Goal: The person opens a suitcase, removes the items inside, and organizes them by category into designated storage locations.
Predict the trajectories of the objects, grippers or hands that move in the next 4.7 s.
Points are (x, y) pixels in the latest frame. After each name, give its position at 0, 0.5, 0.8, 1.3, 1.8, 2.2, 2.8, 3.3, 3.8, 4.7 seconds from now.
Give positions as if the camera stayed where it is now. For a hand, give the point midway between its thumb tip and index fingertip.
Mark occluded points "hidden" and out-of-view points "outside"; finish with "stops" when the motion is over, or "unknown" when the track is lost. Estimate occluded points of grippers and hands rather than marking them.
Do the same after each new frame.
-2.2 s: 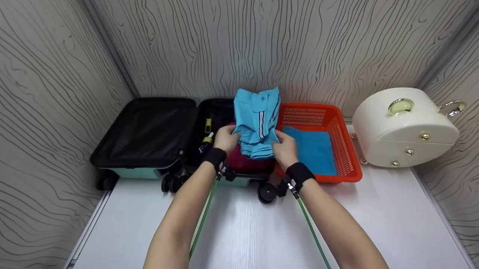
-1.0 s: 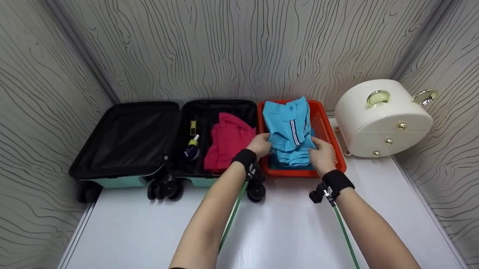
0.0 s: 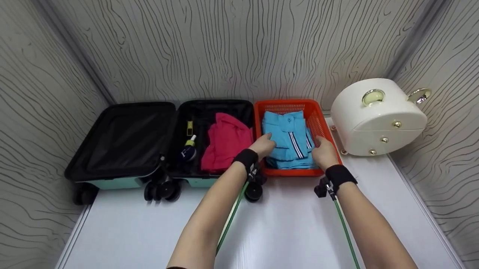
left hand: (277, 145) (254, 138) (234, 139) (219, 151) (219, 161) (218, 165) (225, 165) (232, 166) (225, 162) (218, 151)
right hand: (322, 149) (305, 138) (285, 135) (252, 147) (238, 153) (241, 155) (239, 157) (239, 157) (242, 152) (244, 154)

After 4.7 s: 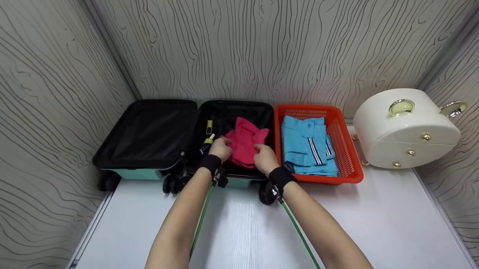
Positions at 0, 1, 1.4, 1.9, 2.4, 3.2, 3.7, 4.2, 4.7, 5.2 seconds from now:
pink folded garment: (245, 141) (269, 117) (293, 116) (307, 133) (309, 137) (307, 134) stops
orange plastic basket: (317, 143) (317, 143) (317, 143) (317, 143) (317, 143) (317, 143) (317, 143) (314, 136) (314, 133) (313, 132)
left hand: (236, 151) (264, 128) (285, 129) (298, 150) (297, 162) (297, 174) (293, 176) (290, 167) (285, 158) (250, 144)
right hand: (262, 156) (287, 132) (311, 132) (327, 148) (331, 156) (327, 164) (315, 180) (312, 172) (320, 154) (391, 111)

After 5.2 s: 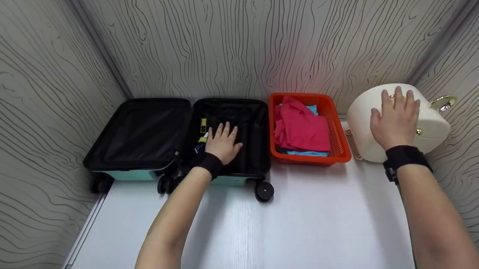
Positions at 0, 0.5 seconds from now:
left hand: (245, 142) (234, 138)
right hand: (384, 107) (396, 105)

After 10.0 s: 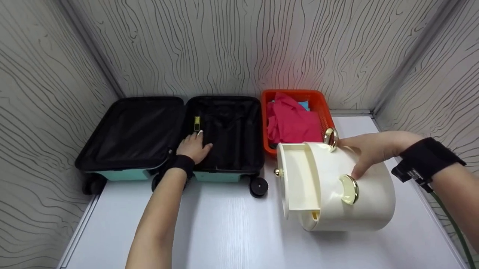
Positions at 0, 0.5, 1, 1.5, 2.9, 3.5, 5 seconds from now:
round dark blue compact: (195, 148) (195, 148) (195, 149) (195, 148) (271, 130) (303, 158) (308, 180)
left hand: (213, 145) (206, 153) (204, 153) (206, 156) (278, 135) (310, 165) (304, 162)

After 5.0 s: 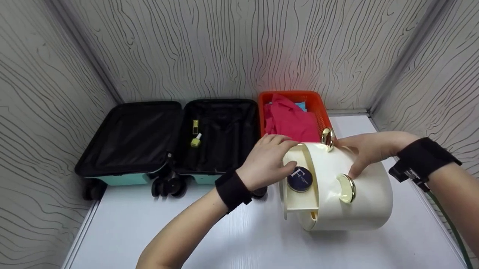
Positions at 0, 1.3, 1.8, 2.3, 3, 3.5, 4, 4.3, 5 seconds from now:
left hand: (301, 161) (296, 178) (308, 179) (309, 179) (303, 193) (293, 193) (275, 195) (273, 194) (230, 155)

